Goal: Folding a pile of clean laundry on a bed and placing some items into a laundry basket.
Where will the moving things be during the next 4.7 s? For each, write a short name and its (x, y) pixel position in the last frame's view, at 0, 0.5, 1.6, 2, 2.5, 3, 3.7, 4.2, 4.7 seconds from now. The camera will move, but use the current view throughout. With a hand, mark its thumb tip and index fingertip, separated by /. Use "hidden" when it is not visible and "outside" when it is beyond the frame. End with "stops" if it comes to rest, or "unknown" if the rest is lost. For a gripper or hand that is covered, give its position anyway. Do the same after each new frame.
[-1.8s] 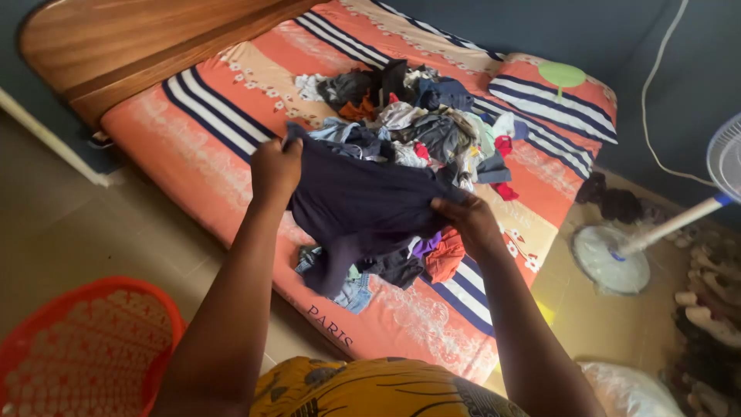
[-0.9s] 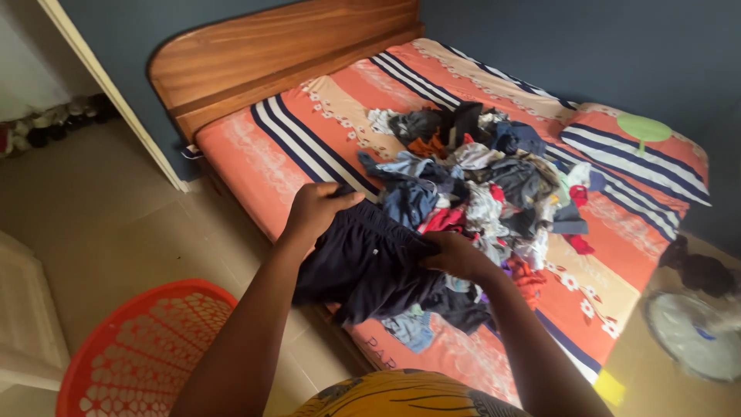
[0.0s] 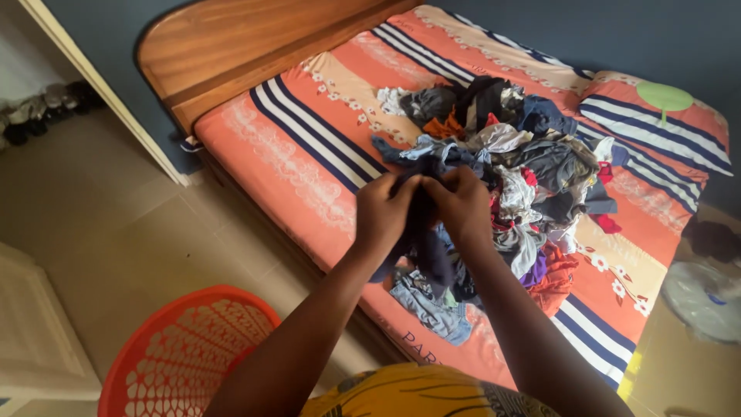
dark navy shorts: (419, 232) (447, 215) (489, 250) (464, 239) (408, 219) (337, 267) (202, 349) (230, 367) (256, 362)
left hand: (421, 177)/(410, 190) (444, 169)/(442, 157) (456, 223)/(465, 209) (406, 197)/(397, 196) (406, 200)/(409, 203) (328, 254)/(319, 258) (191, 342)/(196, 342) (222, 366)/(223, 370) (250, 375)/(242, 384)
right hand: (425, 179)/(440, 187) (454, 185)/(462, 142) (480, 240)/(455, 215) (465, 203)/(472, 214) (426, 190)/(417, 204) (353, 282)/(350, 272) (205, 353)/(207, 345) (237, 369)/(238, 365) (260, 364)/(258, 356)

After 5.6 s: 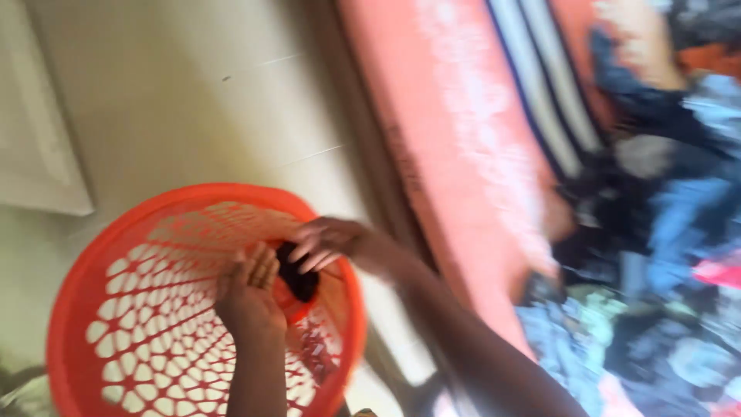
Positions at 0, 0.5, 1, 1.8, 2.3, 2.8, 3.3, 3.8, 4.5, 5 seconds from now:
slate blue shorts with green inner waistband: (683, 220) (680, 210) outside outside outside outside outside outside hidden outside
left hand: (242, 260)/(244, 248) (519, 278)/(512, 260) outside outside unknown
right hand: (321, 235)/(300, 237) (689, 230)/(737, 221) outside outside unknown

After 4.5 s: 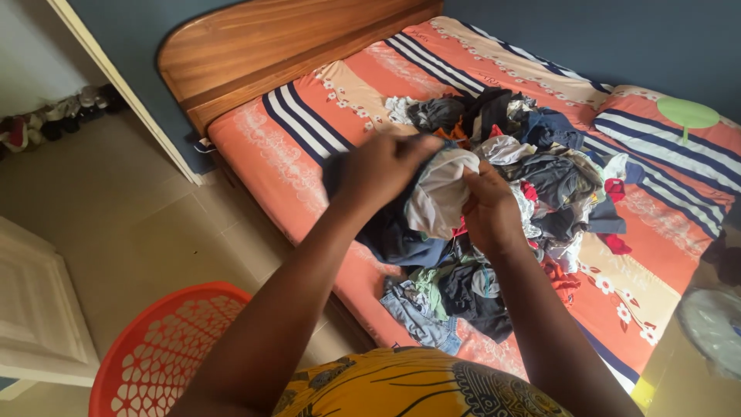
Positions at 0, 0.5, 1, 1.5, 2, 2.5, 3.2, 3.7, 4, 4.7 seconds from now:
slate blue shorts with green inner waistband: (405, 214) (419, 279) (457, 216) (440, 256) (422, 260) (454, 236) (424, 238) (444, 244) (431, 256) (406, 249)
left hand: (431, 146)/(393, 153) (464, 203)/(453, 196) (465, 197)/(459, 181) (380, 178)/(377, 173) (383, 200)/(388, 194) (412, 199)/(414, 178) (453, 137)/(460, 107) (446, 205)/(450, 193) (415, 192)/(399, 196) (439, 211)/(409, 165)
right hand: (471, 170)/(458, 165) (452, 235)/(445, 234) (452, 196)/(448, 198) (440, 234)/(431, 223) (465, 245)/(472, 235) (500, 220)/(506, 202) (450, 178)/(453, 149) (451, 207)/(457, 159) (445, 207)/(456, 177) (409, 176)/(404, 182)

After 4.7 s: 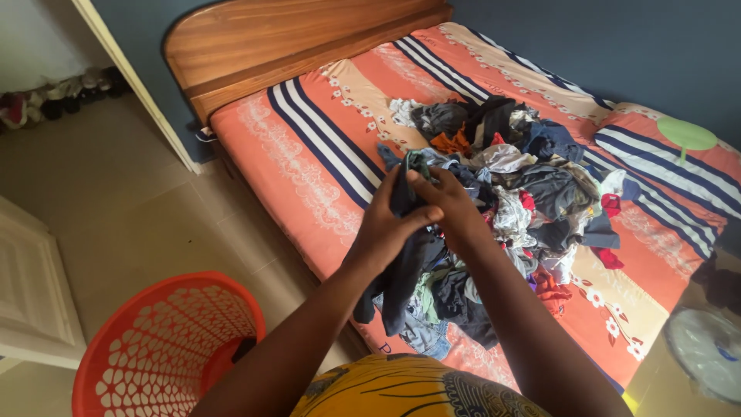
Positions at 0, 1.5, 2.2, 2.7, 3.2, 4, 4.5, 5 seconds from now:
slate blue shorts with green inner waistband: (403, 249) (417, 220) (409, 216) (400, 208) (453, 210) (450, 232) (350, 213) (339, 195)
left hand: (438, 213)/(410, 165) (430, 159)/(424, 159) (376, 194)/(422, 197) (357, 183)/(413, 178) (469, 193)/(431, 174) (445, 222)/(447, 224) (349, 211)/(346, 214) (336, 198)/(314, 184)
right hand: (410, 177)/(404, 182) (435, 155)/(448, 129) (397, 172)/(431, 181) (420, 199)/(428, 179) (485, 195)/(463, 195) (457, 217)/(450, 225) (369, 221)/(371, 222) (354, 212)/(353, 214)

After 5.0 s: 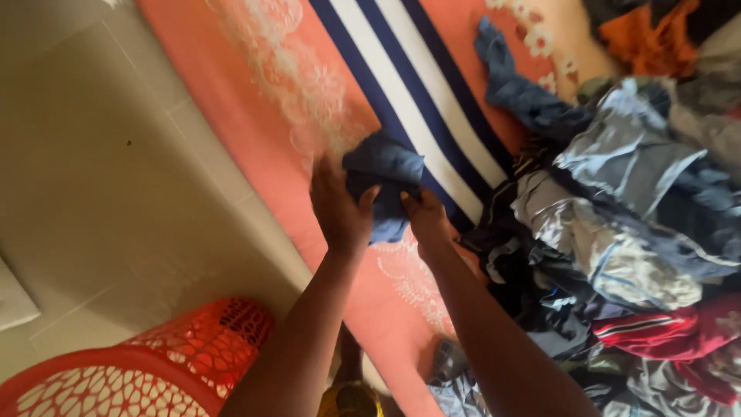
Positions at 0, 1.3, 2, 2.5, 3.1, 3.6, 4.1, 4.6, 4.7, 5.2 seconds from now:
dark navy shorts with white drawstring: (654, 226) outside hidden outside hidden hidden hidden hidden hidden outside
left hand: (377, 185)/(329, 153) outside unknown
right hand: (404, 192)/(401, 192) outside outside unknown

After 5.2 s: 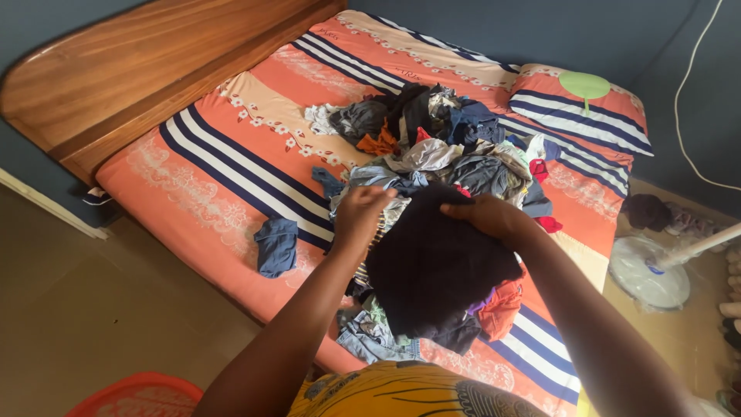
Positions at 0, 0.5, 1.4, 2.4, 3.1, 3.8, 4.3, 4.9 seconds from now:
dark navy shorts with white drawstring: (438, 261) (413, 236) (354, 264) (256, 235) (257, 234) (251, 238) stops
red garment with black and white striped trim: (419, 241) (419, 241) (419, 241) (419, 241) (419, 241) (429, 238) (461, 207) (438, 265)
left hand: (394, 195)/(389, 192) (397, 224)/(406, 240) (361, 274)/(353, 265) (280, 243)/(268, 230) (291, 257)/(269, 231) (342, 248)/(323, 217) (455, 201)/(447, 147) (479, 213)/(478, 198)
right hand: (441, 218)/(457, 233) (442, 205)/(419, 213) (358, 252)/(371, 234) (280, 246)/(281, 246) (316, 233)/(312, 224) (439, 222)/(446, 227) (462, 178)/(464, 175) (469, 194)/(470, 176)

